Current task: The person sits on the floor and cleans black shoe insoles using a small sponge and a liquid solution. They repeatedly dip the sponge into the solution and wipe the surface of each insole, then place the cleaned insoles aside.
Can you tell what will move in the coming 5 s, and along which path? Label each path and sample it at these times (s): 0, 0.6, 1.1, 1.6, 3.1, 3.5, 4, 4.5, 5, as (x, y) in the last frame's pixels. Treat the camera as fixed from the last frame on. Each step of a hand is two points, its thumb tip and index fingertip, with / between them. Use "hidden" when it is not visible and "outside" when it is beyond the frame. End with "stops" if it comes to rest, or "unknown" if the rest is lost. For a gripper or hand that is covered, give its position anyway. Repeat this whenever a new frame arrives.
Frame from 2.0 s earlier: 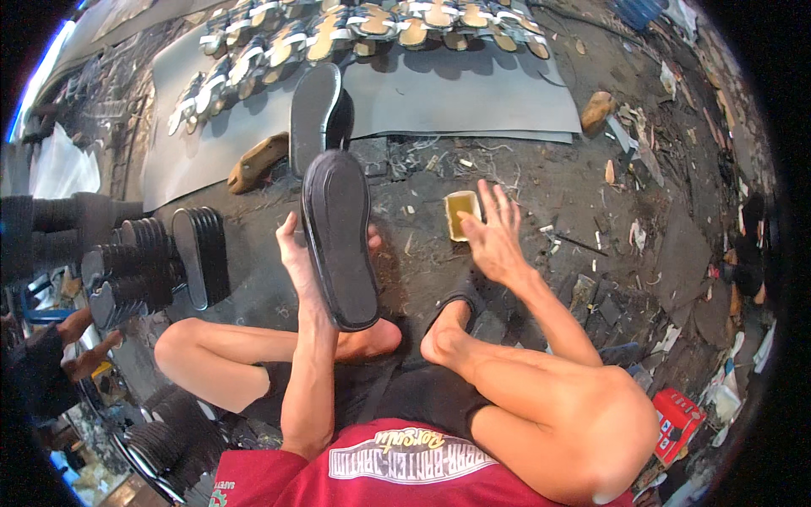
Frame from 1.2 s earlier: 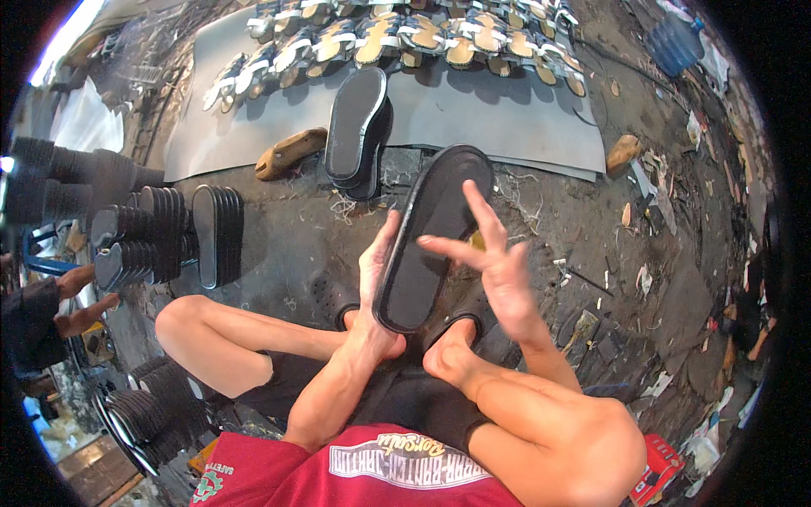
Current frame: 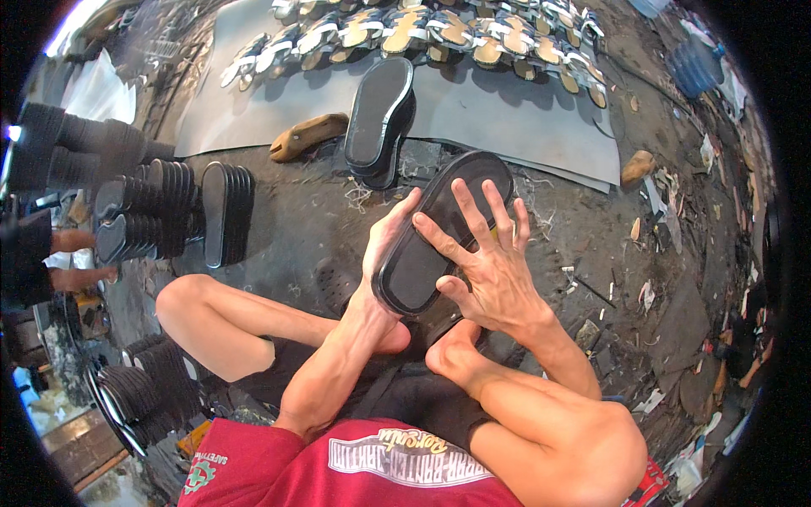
black shoe insole: (440, 233) (440, 234) (457, 240) (455, 230) (392, 295) (379, 297) (390, 266) (407, 254) (429, 268)
left hand: (406, 192)/(450, 185) (401, 193)/(438, 185) (432, 226)/(451, 197) (368, 207)/(425, 178) (395, 186)/(447, 190) (385, 177)/(444, 178) (353, 228)/(404, 226) (389, 213)/(442, 218) (413, 223)/(468, 240)
right hand: (429, 288)/(419, 225) (408, 320)/(388, 259) (417, 334)/(382, 294) (436, 283)/(491, 168) (434, 262)/(420, 199) (416, 302)/(396, 235) (496, 250)/(497, 238) (539, 252)/(513, 232) (463, 272)/(468, 209)

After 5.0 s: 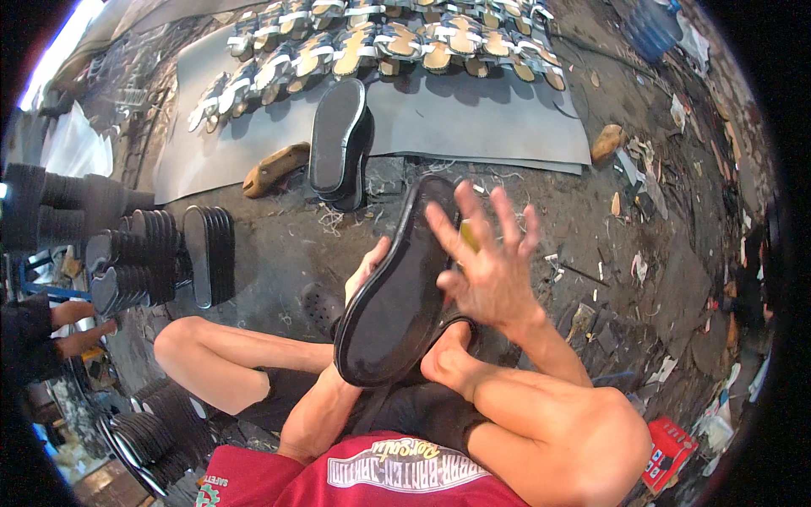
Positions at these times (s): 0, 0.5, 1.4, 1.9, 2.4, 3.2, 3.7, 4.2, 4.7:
black shoe insole: (400, 281) (395, 287) (396, 277) (394, 271) (397, 276) (409, 289) (403, 288) (365, 257) (382, 248)
left hand: (379, 240)/(434, 248) (374, 252)/(436, 252) (372, 237)/(416, 228) (374, 245)/(415, 223) (384, 250)/(413, 226) (396, 249)/(419, 231) (416, 288)/(419, 236) (336, 231)/(401, 223) (354, 229)/(413, 215)
right hand: (432, 281)/(429, 218) (437, 262)/(428, 204) (415, 304)/(397, 243) (403, 328)/(379, 265) (396, 350)/(364, 293) (398, 360)/(353, 326) (433, 371)/(385, 342) (473, 251)/(474, 240) (513, 260)/(486, 249)

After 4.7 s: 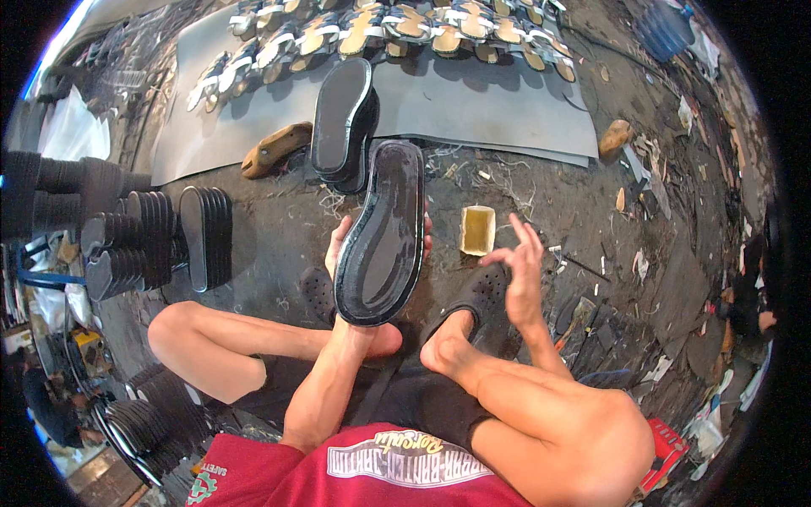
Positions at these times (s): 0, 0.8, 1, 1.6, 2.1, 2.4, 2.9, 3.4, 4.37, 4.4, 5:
black shoe insole: (384, 233) (396, 254) (393, 251) (402, 237) (444, 215) (564, 145) (575, 146) stops
black shoe insole: (340, 115) (340, 115) (340, 115) (340, 115) (340, 115) (340, 100) (322, 103) (335, 202) (425, 244) (425, 245) (425, 258)
left hand: (354, 213)/(416, 200) (369, 235)/(398, 222) (365, 235)/(385, 219) (376, 213)/(413, 209) (433, 222)/(403, 182) (363, 138)/(331, 106) (330, 127)/(288, 109) (320, 196)/(336, 172) (412, 262)/(417, 208) (409, 258)/(419, 209) (379, 220)/(426, 208)
right hand: (518, 249)/(489, 237) (438, 257)/(434, 204) (420, 288)/(408, 231) (416, 300)/(391, 268) (452, 271)/(501, 199) (546, 173)/(598, 149) (488, 217)/(506, 188) (492, 241)/(482, 238) (430, 244)/(446, 171) (429, 242)/(445, 169) (425, 223)/(433, 161)

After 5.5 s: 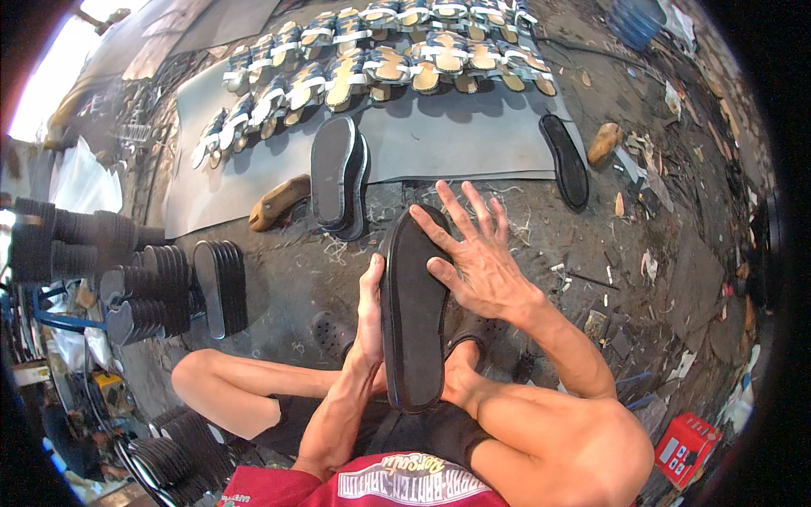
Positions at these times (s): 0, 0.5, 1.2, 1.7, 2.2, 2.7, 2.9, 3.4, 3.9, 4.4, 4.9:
black shoe insole: (416, 307) (408, 316) (405, 319) (404, 312) (365, 280) (364, 276) (379, 267) (413, 262) (409, 271) (411, 272) (412, 276)
left hand: (371, 254)/(423, 247) (378, 251)/(426, 250) (381, 253)/(428, 255) (372, 245)/(418, 242) (327, 248)/(388, 243) (330, 264)/(378, 254) (341, 260)/(388, 248) (374, 248)/(413, 234) (377, 254)/(405, 236) (381, 248)/(414, 234) (379, 252)/(408, 236)
right hand: (424, 267)/(415, 212) (427, 280)/(411, 230) (423, 314)/(400, 265) unknown

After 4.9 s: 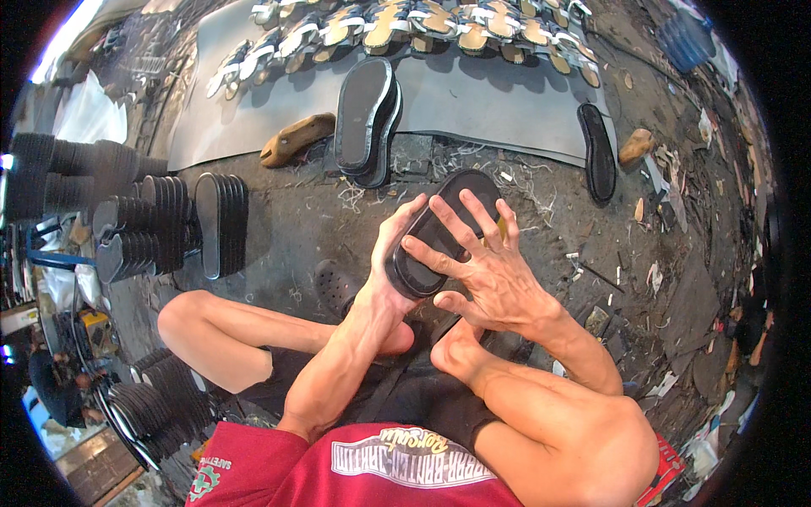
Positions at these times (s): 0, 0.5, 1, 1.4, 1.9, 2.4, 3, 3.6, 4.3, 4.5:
black shoe insole: (444, 234) (461, 262) (450, 236) (429, 260) (434, 259) (414, 283) (389, 288) (406, 280) (419, 259) (428, 266)
left hand: (407, 204)/(440, 192) (425, 224)/(463, 214) (384, 205)/(433, 173) (375, 205)/(388, 154) (400, 197)/(406, 145) (391, 193)/(434, 176) (390, 196)/(446, 203) (371, 230)/(424, 235) (393, 225)/(454, 230) (404, 226)/(460, 234)
right hand: (427, 305)/(405, 248) (439, 317)/(401, 289) (438, 273)/(494, 160) (415, 255)/(428, 171) (423, 239)/(434, 161) (434, 234)/(427, 170) (432, 281)/(411, 216) (504, 239)/(506, 227) (553, 233)/(492, 222) (471, 256)/(463, 205)

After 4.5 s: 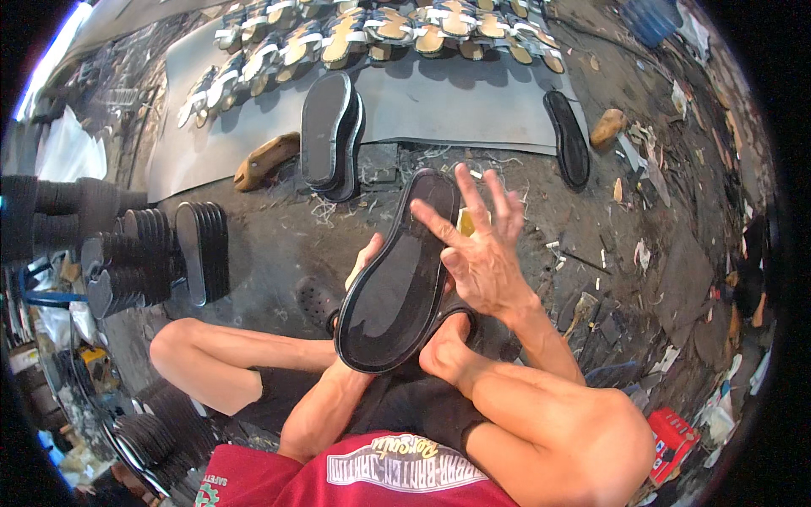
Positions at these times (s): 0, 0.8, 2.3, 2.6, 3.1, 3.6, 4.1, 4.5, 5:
black shoe insole: (399, 273) (388, 274) (385, 260) (388, 263) (395, 271) (383, 258) (378, 243) (377, 252) (390, 223)
left hand: (371, 236)/(427, 237) (371, 237)/(417, 232) (365, 247)/(395, 218) (376, 256)/(401, 230) (364, 287)/(391, 232) (362, 231)/(391, 211) (359, 207)/(409, 204) (353, 223)/(403, 216) (361, 202)/(362, 175)
right hand: (438, 259)/(427, 208) (424, 253)/(411, 203) unknown

